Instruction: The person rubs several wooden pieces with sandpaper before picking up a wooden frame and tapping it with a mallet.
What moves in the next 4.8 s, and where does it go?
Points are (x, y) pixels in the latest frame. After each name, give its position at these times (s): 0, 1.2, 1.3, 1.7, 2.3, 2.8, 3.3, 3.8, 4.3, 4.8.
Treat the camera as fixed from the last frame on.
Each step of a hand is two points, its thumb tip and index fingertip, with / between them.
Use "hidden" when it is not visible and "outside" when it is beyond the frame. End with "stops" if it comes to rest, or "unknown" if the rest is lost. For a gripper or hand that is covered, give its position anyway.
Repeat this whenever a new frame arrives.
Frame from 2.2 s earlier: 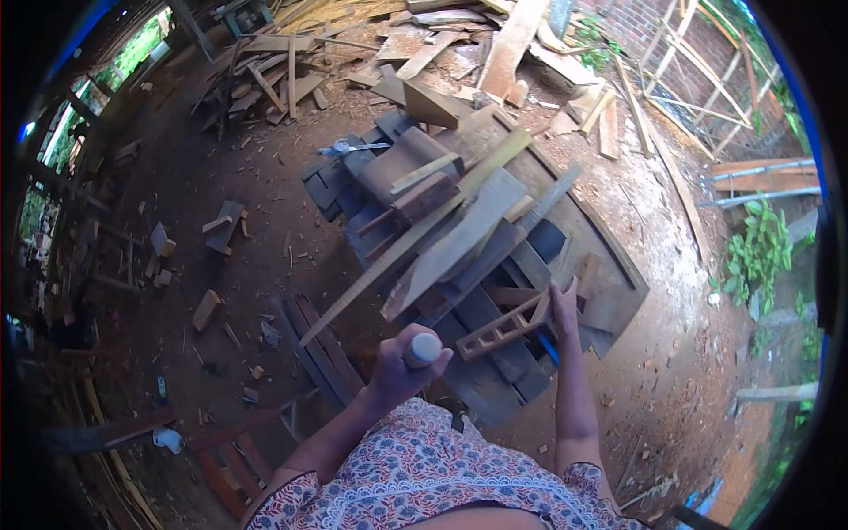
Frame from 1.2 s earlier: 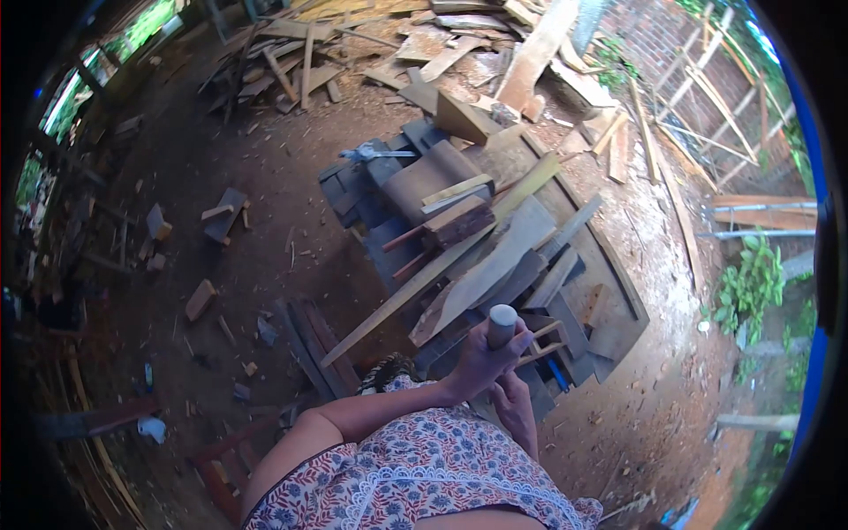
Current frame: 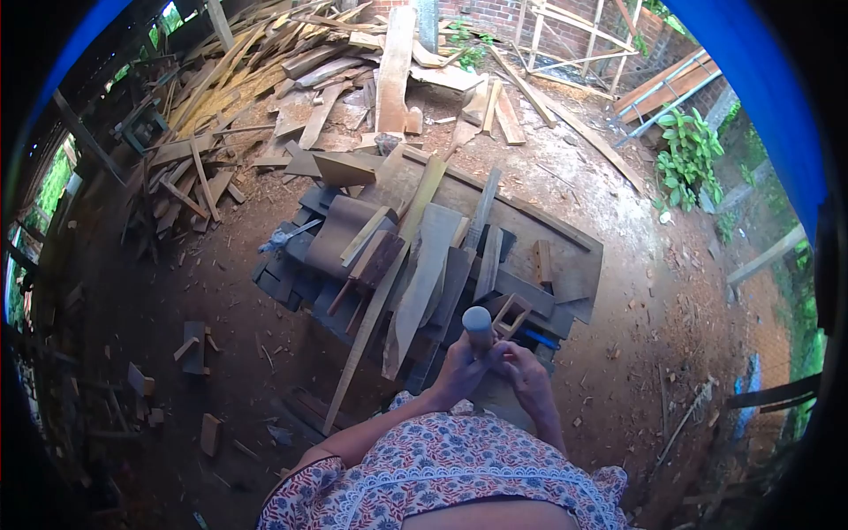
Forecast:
chisel with round wooden handle: (478, 331) (504, 372) (518, 373) (594, 398) (551, 347) (534, 343) (542, 344) (550, 346) (442, 371) (450, 348)
rectangular wooden block used as mallet: (489, 261) (490, 260) (496, 257) (608, 327) (628, 355) (585, 360) (597, 354) (602, 365) (599, 362) (598, 359)
left hand: (501, 348)/(496, 338) (510, 384)/(505, 361) (521, 384)/(516, 362) (584, 405)/(587, 387) (548, 354)/(548, 345) (539, 348)/(538, 339) (540, 350)/(538, 341) (548, 353)/(546, 344) (462, 358)/(456, 360) (467, 342)/(456, 347)
right hand: (504, 364)/(505, 345) (484, 264)/(506, 253) (498, 259)/(501, 257) (615, 324)/(594, 330) (628, 356)/(620, 353) (598, 382)/(601, 347) (595, 382)/(601, 346) (601, 385)/(607, 352) (601, 378)/(607, 345) (599, 370)/(603, 335)

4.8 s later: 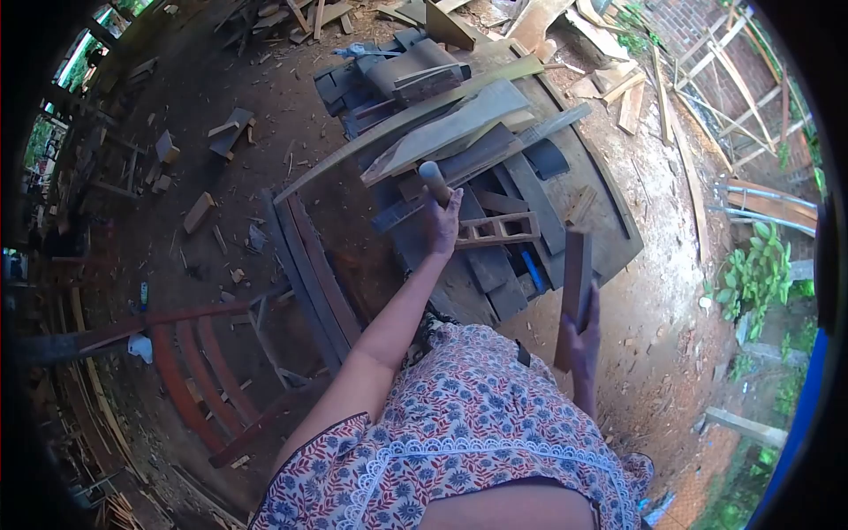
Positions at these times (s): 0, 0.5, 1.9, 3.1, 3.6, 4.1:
chisel with round wooden handle: (437, 187) (473, 182) (506, 207) (494, 233) (511, 248) (497, 217)
rectangular wooden block used as mallet: (574, 297) (494, 161) (550, 248) (567, 274) (531, 281) (544, 299)
left hand: (457, 190)/(444, 192) (485, 192)/(476, 182) (514, 218)/(507, 210) (498, 241)/(501, 221) (508, 258)/(513, 245) (503, 231)/(505, 216)
right hand: (566, 314)/(595, 281) (513, 189)/(523, 139) (543, 270)/(572, 231) (553, 292)/(592, 265) (506, 299)/(556, 280) (519, 311)/(566, 300)

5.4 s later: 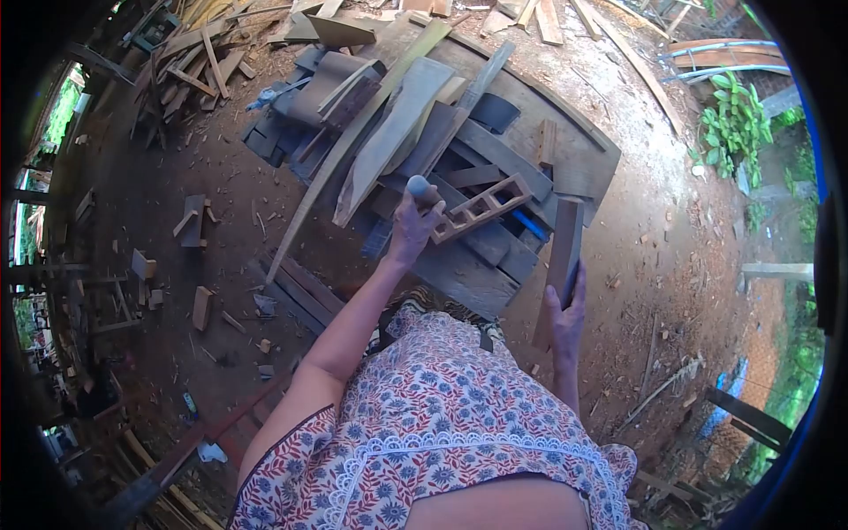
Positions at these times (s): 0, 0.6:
chisel with round wooden handle: (423, 193) (415, 214)
rectangular wooden block used as mallet: (562, 268) (463, 223)
right hand: (549, 288)/(583, 257) (473, 277)/(489, 218)

